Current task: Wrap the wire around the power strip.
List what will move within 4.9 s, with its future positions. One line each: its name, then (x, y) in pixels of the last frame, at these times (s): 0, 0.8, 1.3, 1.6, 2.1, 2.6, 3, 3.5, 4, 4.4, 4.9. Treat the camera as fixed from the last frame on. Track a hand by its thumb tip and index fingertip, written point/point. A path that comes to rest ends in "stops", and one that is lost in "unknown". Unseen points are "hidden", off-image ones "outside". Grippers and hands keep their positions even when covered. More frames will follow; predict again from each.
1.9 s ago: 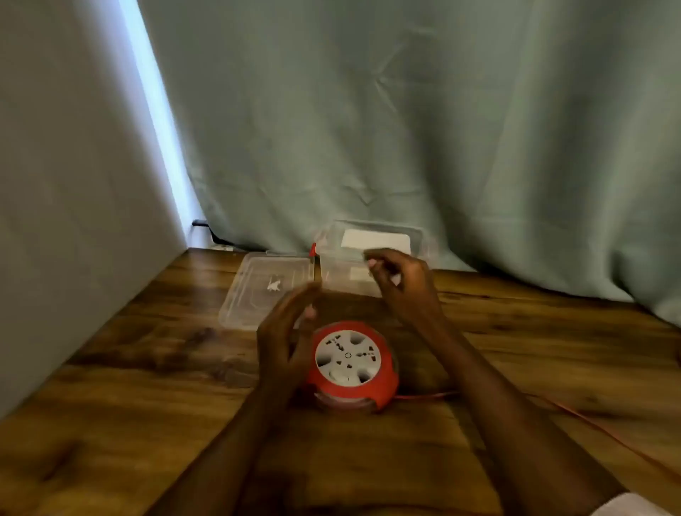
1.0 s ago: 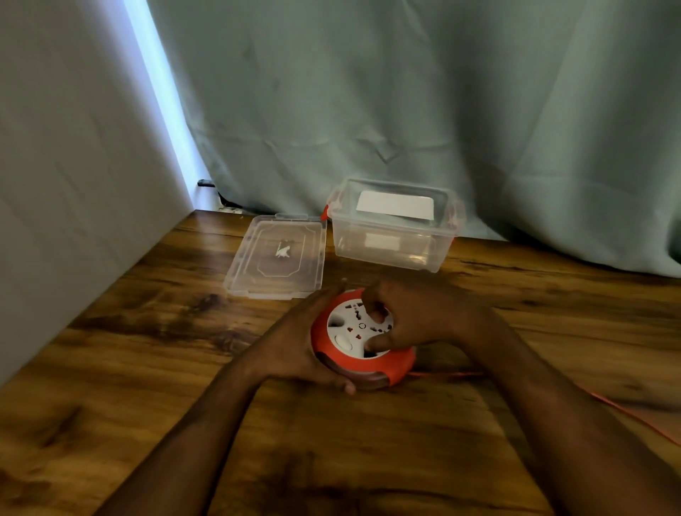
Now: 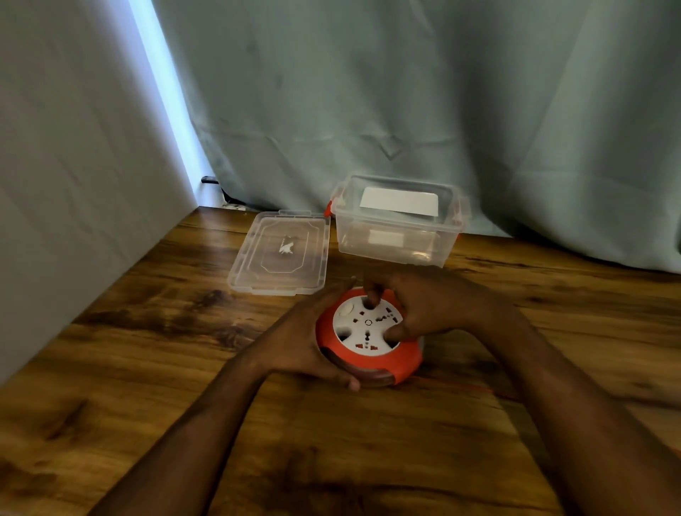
round red and white extension reel with orange cord: (369, 335) (372, 334) (370, 337) (372, 331) (376, 331) (379, 334) stops
left hand: (355, 387)/(360, 282) (359, 380)/(368, 283) (355, 383)/(365, 286) (356, 377)/(361, 274) (367, 379)/(370, 276) (369, 380)/(372, 276) (364, 377)/(369, 271) (356, 376)/(366, 273) (359, 375)/(366, 274) (358, 376)/(367, 274) (360, 372)/(363, 269)
right hand: (379, 339)/(366, 303) (370, 318)/(368, 299) (383, 337)/(364, 303) (383, 335)/(368, 300) (357, 327)/(392, 319) (394, 330)/(370, 301) (396, 331)/(370, 297) (380, 340)/(400, 315) (383, 317)/(376, 302) (398, 326)/(369, 296) (377, 332)/(399, 309)

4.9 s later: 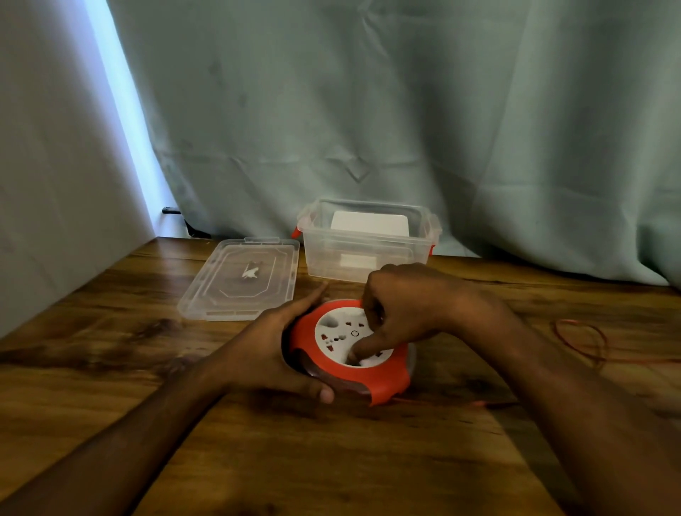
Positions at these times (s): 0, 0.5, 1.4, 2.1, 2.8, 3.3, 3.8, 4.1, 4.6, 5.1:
right hand: (350, 352)/(374, 325) (374, 338)/(333, 312) (353, 357)/(372, 326) (374, 337)/(334, 315) (360, 353)/(354, 315) (347, 354)/(378, 332) (376, 337)/(334, 318) (379, 337)/(336, 319) (366, 351)/(349, 315) (350, 336)/(378, 328)

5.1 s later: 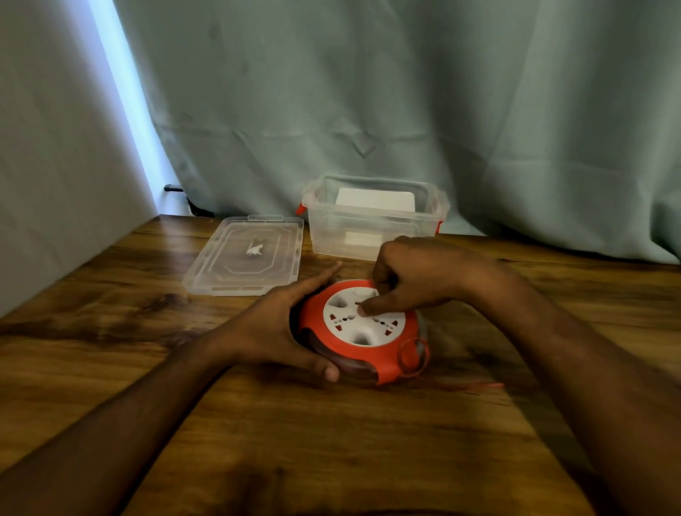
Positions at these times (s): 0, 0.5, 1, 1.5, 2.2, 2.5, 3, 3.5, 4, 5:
round red and white extension reel with orange cord: (361, 330) (355, 320) (355, 321) (363, 335) (366, 341) (368, 344) (363, 328) stops
left hand: (336, 378)/(344, 264) (332, 367)/(332, 259) (333, 367)/(332, 259) (326, 386)/(346, 269) (325, 387)/(345, 268) (325, 384)/(344, 269) (330, 372)/(337, 265) (327, 374)/(334, 263) (333, 369)/(335, 265) (332, 367)/(335, 266)
right hand: (357, 310)/(385, 303) (408, 320)/(399, 319) (424, 307)/(429, 287) (379, 311)/(337, 289) (383, 323)/(342, 295) (383, 334)/(341, 307) (363, 334)/(374, 301) (358, 335)/(387, 303) (334, 324)/(376, 295) (382, 320)/(355, 295)

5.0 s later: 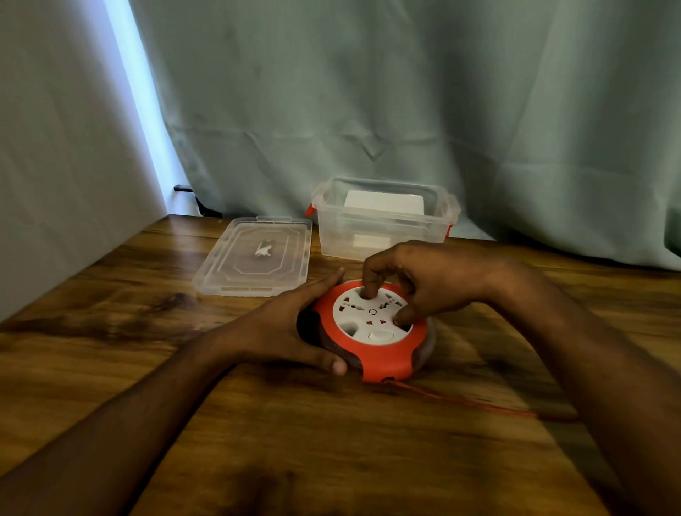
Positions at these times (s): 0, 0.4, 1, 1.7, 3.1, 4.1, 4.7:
round red and white extension reel with orange cord: (375, 329) (376, 329) (384, 327) stops
right hand: (392, 324)/(365, 297) (385, 334)/(399, 309) (356, 321)/(380, 310) (402, 323)/(373, 294) (405, 323)/(363, 306) (406, 331)/(357, 312) (384, 339)/(349, 303)

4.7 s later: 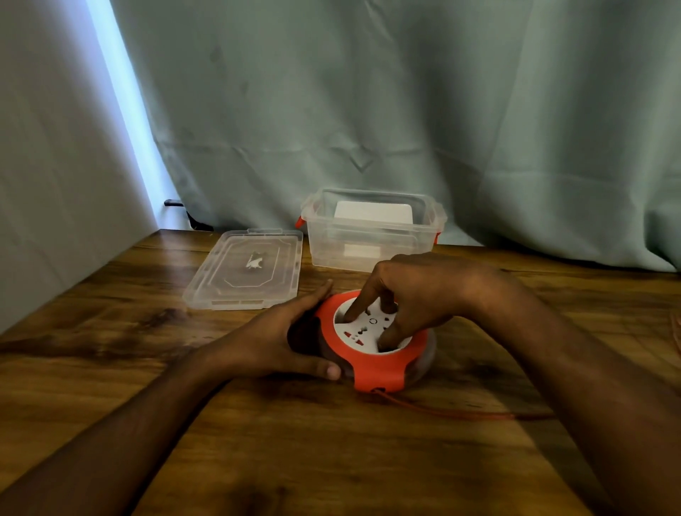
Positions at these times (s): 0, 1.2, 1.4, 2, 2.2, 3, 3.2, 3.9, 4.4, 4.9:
round red and white extension reel with orange cord: (376, 338) (379, 344) (379, 344) (380, 346) (392, 348) (372, 347) stops
left hand: (340, 375)/(336, 276) (339, 382)/(337, 280) (338, 380)/(337, 279) (337, 382)/(337, 280) (337, 374)/(336, 282) (335, 398)/(338, 276) stops
right hand: (374, 348)/(338, 314) (394, 327)/(348, 339) (395, 325)/(351, 341) (376, 350)/(344, 318) (373, 350)/(358, 314) (360, 348)/(340, 312) (344, 341)/(353, 305) (387, 337)/(343, 328) (368, 351)/(334, 314) (371, 320)/(357, 298)

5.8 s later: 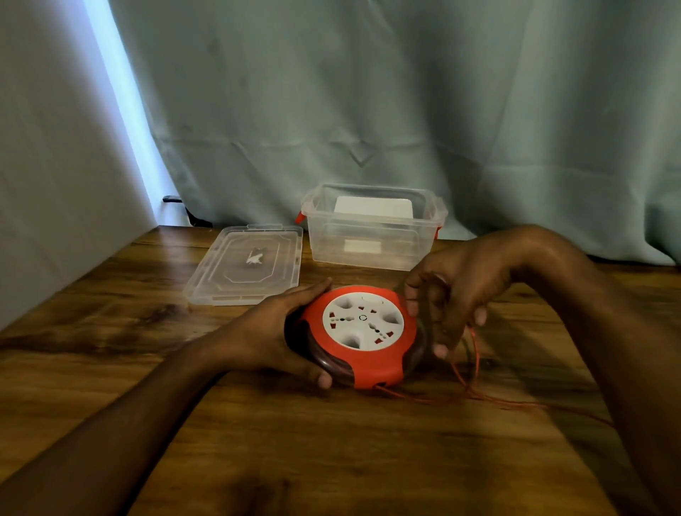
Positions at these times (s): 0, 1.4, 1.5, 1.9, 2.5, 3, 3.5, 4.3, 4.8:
right hand: (445, 347)/(416, 320) (473, 293)/(463, 288) (452, 276)/(423, 271) (373, 317)/(338, 296) (388, 323)/(344, 338) (364, 349)/(328, 313) (351, 336)/(340, 308) (384, 338)/(327, 331) (350, 345)/(342, 307)

